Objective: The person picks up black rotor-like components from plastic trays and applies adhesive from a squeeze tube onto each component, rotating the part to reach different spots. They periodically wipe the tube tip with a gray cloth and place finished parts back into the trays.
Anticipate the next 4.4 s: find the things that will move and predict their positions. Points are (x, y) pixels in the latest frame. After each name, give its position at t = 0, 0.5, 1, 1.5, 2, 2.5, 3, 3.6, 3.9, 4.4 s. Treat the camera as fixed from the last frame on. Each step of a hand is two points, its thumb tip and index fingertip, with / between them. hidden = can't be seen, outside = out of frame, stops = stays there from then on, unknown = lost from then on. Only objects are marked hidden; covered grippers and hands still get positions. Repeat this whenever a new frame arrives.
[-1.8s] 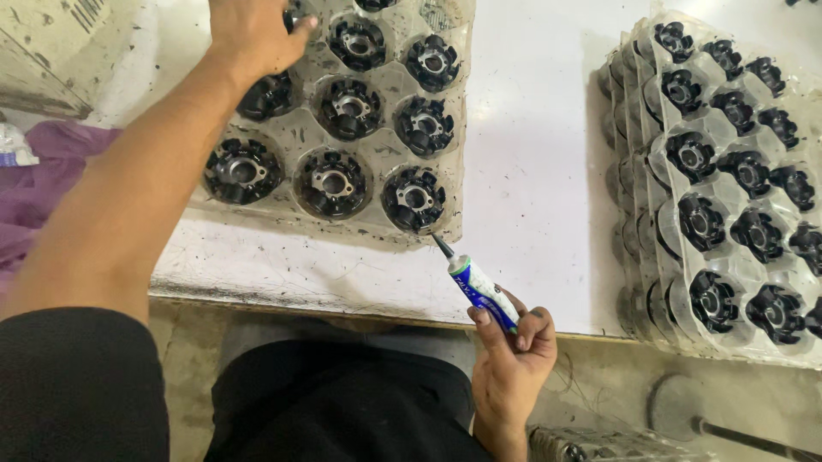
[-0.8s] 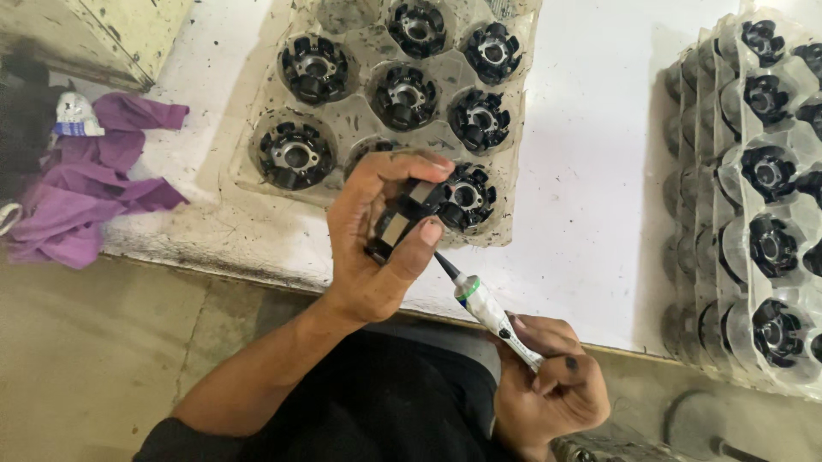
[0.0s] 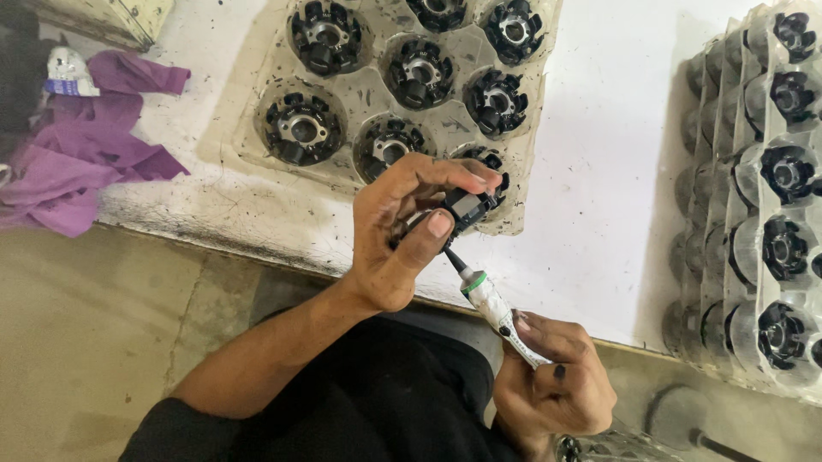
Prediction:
white and blue adhesive tube: (492, 307) (495, 306) (512, 304) (506, 306) (531, 296) (525, 324) (512, 316) (570, 311) (551, 295) (521, 322)
black rotor with metal hub: (447, 213) (441, 210) (429, 216) (431, 221) (416, 159) outside stops
black rotor with metal hub: (437, 6) (437, 6) (437, 6) (437, 6) (437, 6) (437, 6) (437, 6) (479, 29) (463, 113) (455, 215)
left hand: (443, 217)/(466, 194) (435, 201)/(458, 184) (387, 182)/(430, 166) (390, 181)/(435, 180) (378, 108)/(424, 112) outside unknown
right hand: (512, 316)/(542, 368) (514, 318)/(545, 378) (525, 312)/(547, 346) (514, 313)/(543, 372) (536, 312)/(566, 369) (533, 340)/(560, 391) (519, 333)/(545, 383) (593, 333)/(597, 332) (554, 313)/(581, 337) (525, 334)/(577, 366)

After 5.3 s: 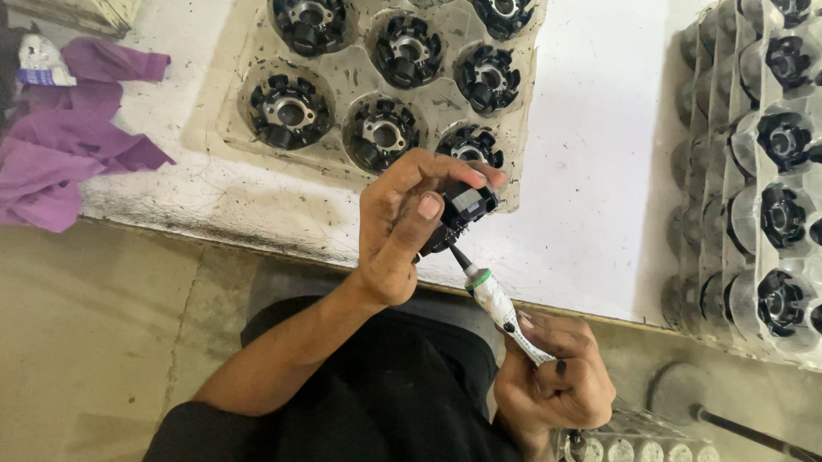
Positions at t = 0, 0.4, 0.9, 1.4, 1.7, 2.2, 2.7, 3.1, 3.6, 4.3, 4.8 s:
white and blue adhesive tube: (496, 304) (497, 308) (533, 319) (516, 306) (513, 288) (503, 298) (502, 301) (529, 303) (514, 291) (461, 316) (459, 315)
black rotor with metal hub: (453, 213) (444, 214) (436, 213) (437, 210) (433, 196) outside outside stops
black rotor with metal hub: (505, 8) (505, 8) (505, 8) (505, 8) (505, 8) (505, 8) (505, 8) (516, 1) (404, 256) (399, 243) (412, 239)
left hand: (432, 197)/(470, 189) (419, 194)/(459, 184) (392, 183)/(442, 162) (395, 172)/(447, 173) (388, 156)/(437, 161) outside unknown
right hand: (513, 312)/(547, 373) (513, 315)/(550, 381) (540, 314)/(571, 350) (527, 308)/(552, 347) (522, 301)/(556, 360) (514, 315)/(548, 365) (512, 321)/(544, 366) (538, 329)/(564, 364) (518, 323)/(553, 329) (471, 325)/(513, 369) (482, 326)/(516, 372)

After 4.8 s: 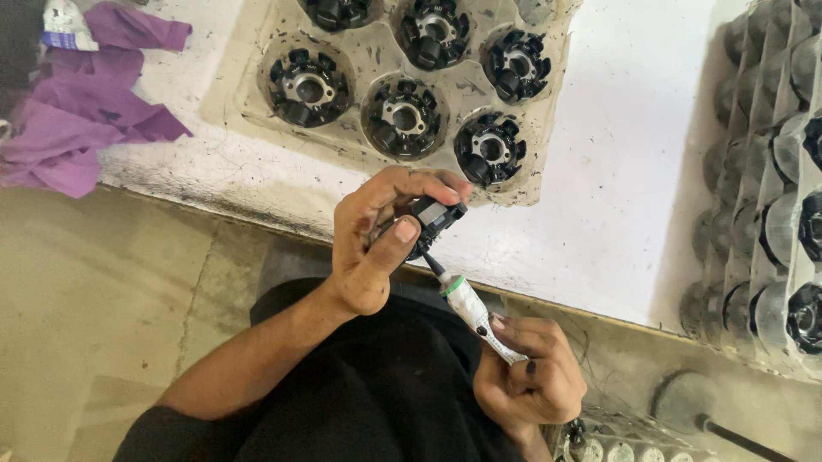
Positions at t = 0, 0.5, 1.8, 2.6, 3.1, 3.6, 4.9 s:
white and blue adhesive tube: (469, 307) (467, 308) (484, 304) (514, 312) (546, 303) (535, 297) outside
black rotor with metal hub: (428, 225) (418, 227) (410, 224) (407, 203) outside hidden (526, 42)
clear plastic tray of rotors: (430, 35) (430, 35) (430, 35) (430, 35) (430, 35) (430, 35) outside
left hand: (410, 223)/(443, 199) (401, 213)/(437, 195) (369, 192)/(416, 184) (367, 159)/(419, 165) outside unknown
right hand: (492, 320)/(524, 369) (486, 324)/(522, 382) (491, 312)/(530, 371) (526, 322)/(562, 369) (560, 326)/(577, 343) (523, 333)/(529, 295) outside

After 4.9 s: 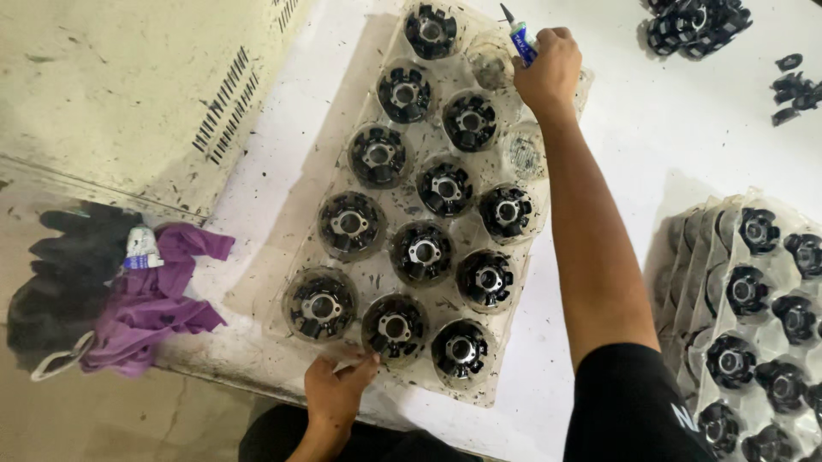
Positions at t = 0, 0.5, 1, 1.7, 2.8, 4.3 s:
white and blue adhesive tube: (524, 45) (536, 27) (792, 169) outside outside (248, 384)
black rotor with metal hub: (378, 155) (386, 152) (599, 172) outside outside hidden
black rotor with metal hub: (446, 189) (446, 194) (601, 252) (793, 403) (805, 392) hidden
black rotor with metal hub: (506, 212) (501, 227) (588, 320) (690, 384) (745, 366) hidden
clear plastic tray of rotors: (437, 193) (454, 193) (630, 262) outside (799, 388) hidden
left hand: (373, 363)/(365, 358) (342, 348)/(327, 334) (373, 261)/(372, 230) outside (461, 259)/(471, 238) (29, 312)/(1, 282)
right hand: (511, 45)/(533, 32) (549, 39)/(551, 13) (805, 189)/(814, 176) outside outside (226, 407)/(238, 375)

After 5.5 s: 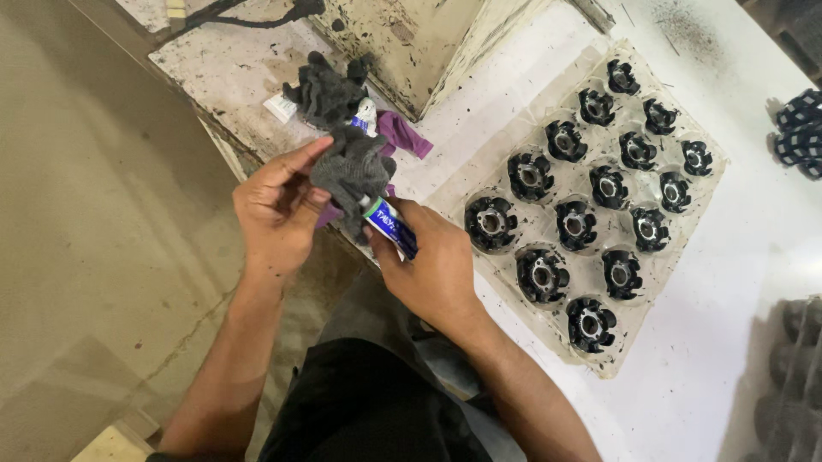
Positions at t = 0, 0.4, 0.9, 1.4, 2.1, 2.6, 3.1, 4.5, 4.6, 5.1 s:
white and blue adhesive tube: (389, 225) (408, 235) (422, 257) (444, 264) (451, 280) (478, 285) (497, 289) (463, 317) (461, 318) (455, 322)
gray cloth glove: (351, 173) (391, 200) (391, 234) (397, 241) (414, 253) (436, 261) (468, 296) (442, 280) (441, 281) (435, 287)
left hand: (331, 185)/(323, 145) (383, 216)/(379, 184) (397, 219)/(396, 203) (408, 217)/(395, 207) (426, 239)/(415, 221) (441, 260)/(442, 252) (470, 317)/(487, 307) (459, 258)/(460, 245) (457, 259)/(460, 246) (455, 262)/(455, 250)
right hand: (372, 233)/(386, 204) (404, 244)/(417, 226) (416, 287)/(399, 272) (449, 306)/(474, 272) (480, 301)/(459, 293) (510, 300)/(495, 295) (504, 291)/(496, 284) (454, 341)/(444, 352) (450, 345)/(440, 354) (468, 353)/(445, 363)

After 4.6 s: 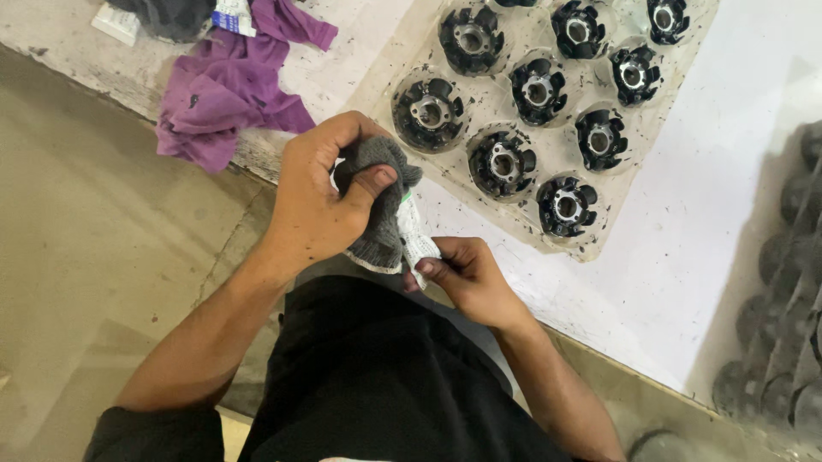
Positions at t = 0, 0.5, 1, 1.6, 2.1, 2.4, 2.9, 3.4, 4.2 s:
white and blue adhesive tube: (415, 234) (409, 240) (417, 242) (422, 242) (424, 246) (428, 246) (424, 240) (417, 248) (422, 225)
gray cloth glove: (376, 200) (373, 207) (379, 215) (385, 216) (393, 220) (391, 218) (384, 210) (383, 202) (388, 175)
left hand: (389, 170)/(386, 152) (388, 174)/(382, 159) (386, 177)/(381, 169) (393, 177)/(389, 177) (404, 187)/(398, 178) (403, 178)/(394, 179) (398, 170)/(393, 169) (405, 169)/(401, 165) (403, 129)/(413, 129)
right hand: (416, 263)/(408, 274) (434, 267)/(413, 282) (423, 274)/(414, 281) (426, 259)/(410, 281) (412, 277)/(406, 285) (441, 257)/(417, 284) (444, 250)/(415, 272) (426, 306)/(410, 304) (435, 295)/(464, 284)

